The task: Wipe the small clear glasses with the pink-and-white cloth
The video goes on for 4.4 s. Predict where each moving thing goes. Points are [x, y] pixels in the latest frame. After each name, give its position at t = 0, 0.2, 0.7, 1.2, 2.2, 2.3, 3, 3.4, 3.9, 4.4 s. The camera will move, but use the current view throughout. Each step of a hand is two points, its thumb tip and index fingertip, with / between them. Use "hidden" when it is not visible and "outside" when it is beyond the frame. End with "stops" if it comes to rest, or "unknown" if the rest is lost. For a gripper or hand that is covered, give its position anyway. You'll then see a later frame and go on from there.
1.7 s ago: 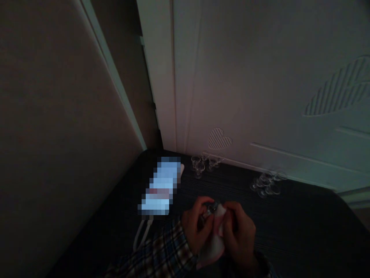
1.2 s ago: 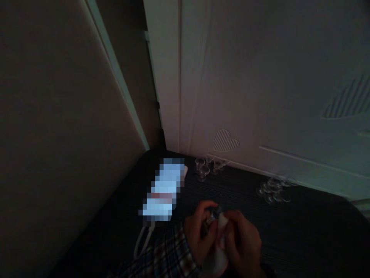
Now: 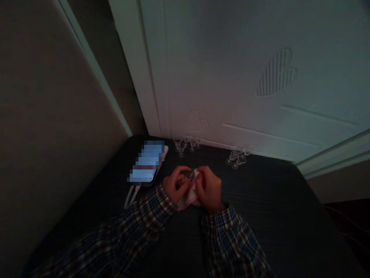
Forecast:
pink-and-white cloth: [191, 193] [190, 194] [190, 198] [186, 203] [195, 197] [195, 197] [197, 197] [191, 197] [188, 195] [194, 191]
small clear stemmed glass: [186, 177] [185, 176] [184, 175] [190, 175] [230, 164] stops
small clear stemmed glass: [180, 148] [180, 148] [180, 148] [180, 148] [180, 148] [180, 148] [180, 148] [180, 148] [182, 148] [211, 178]
left hand: [191, 179]/[190, 173] [191, 180]/[190, 173] [190, 175]/[190, 171] [187, 172]/[189, 172] [194, 184]/[195, 184] [194, 184]/[194, 184] [196, 191]/[190, 194] [191, 185]/[186, 195] [193, 180]/[184, 194] [193, 177]/[197, 176]
right hand: [200, 176]/[196, 173] [199, 176]/[196, 172] [200, 176]/[196, 174] [194, 181]/[192, 170] [231, 166]/[232, 159] [230, 166]/[232, 160] [216, 173]/[210, 167] [187, 161]/[179, 156] [187, 158]/[180, 153] [222, 183]/[218, 188]

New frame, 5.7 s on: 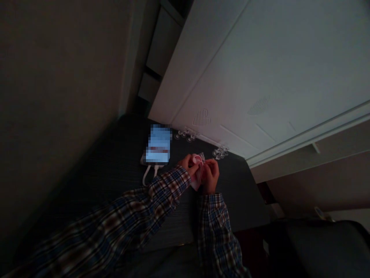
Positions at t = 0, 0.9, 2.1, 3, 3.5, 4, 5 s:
right hand: [207, 164]/[207, 162] [204, 166]/[204, 163] [203, 170]/[202, 166] [202, 171]/[200, 167] [201, 172]/[199, 168] [202, 172]/[199, 168] [205, 171]/[202, 169]

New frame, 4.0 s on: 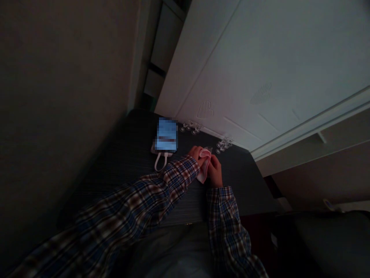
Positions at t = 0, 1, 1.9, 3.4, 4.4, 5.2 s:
left hand: [205, 157]/[204, 154] [200, 150]/[201, 149] [205, 154]/[205, 152] [206, 160]/[206, 155] stops

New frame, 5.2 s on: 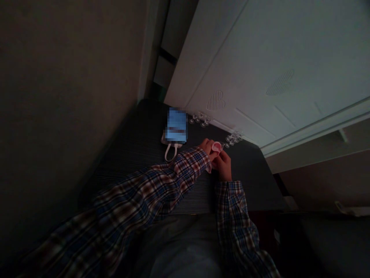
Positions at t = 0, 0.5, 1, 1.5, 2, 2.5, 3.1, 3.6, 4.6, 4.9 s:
left hand: [217, 153]/[215, 148] [216, 153]/[215, 149] [217, 153]/[216, 149] [216, 153]/[217, 149] [216, 152]/[217, 149] [213, 150]/[213, 147] stops

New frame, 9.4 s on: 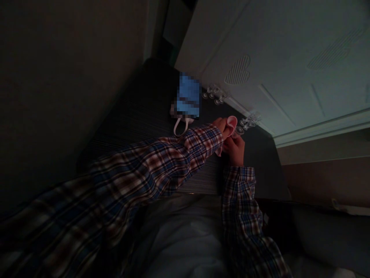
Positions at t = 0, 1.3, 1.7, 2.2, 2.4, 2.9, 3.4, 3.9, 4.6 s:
left hand: [230, 128]/[229, 126] [229, 128]/[229, 127] [229, 127]/[230, 125] [228, 125]/[231, 123] [227, 124]/[232, 123] [235, 127]/[237, 127] [235, 132]/[235, 124] [235, 125]/[230, 121] [234, 119]/[231, 118]
right hand: [227, 136]/[225, 135] [227, 136]/[225, 135] [228, 135]/[226, 136] [231, 134]/[226, 135] [230, 134]/[226, 136] [229, 135]/[226, 135] [231, 133]/[228, 134] [236, 132]/[232, 135] [237, 132]/[231, 139]

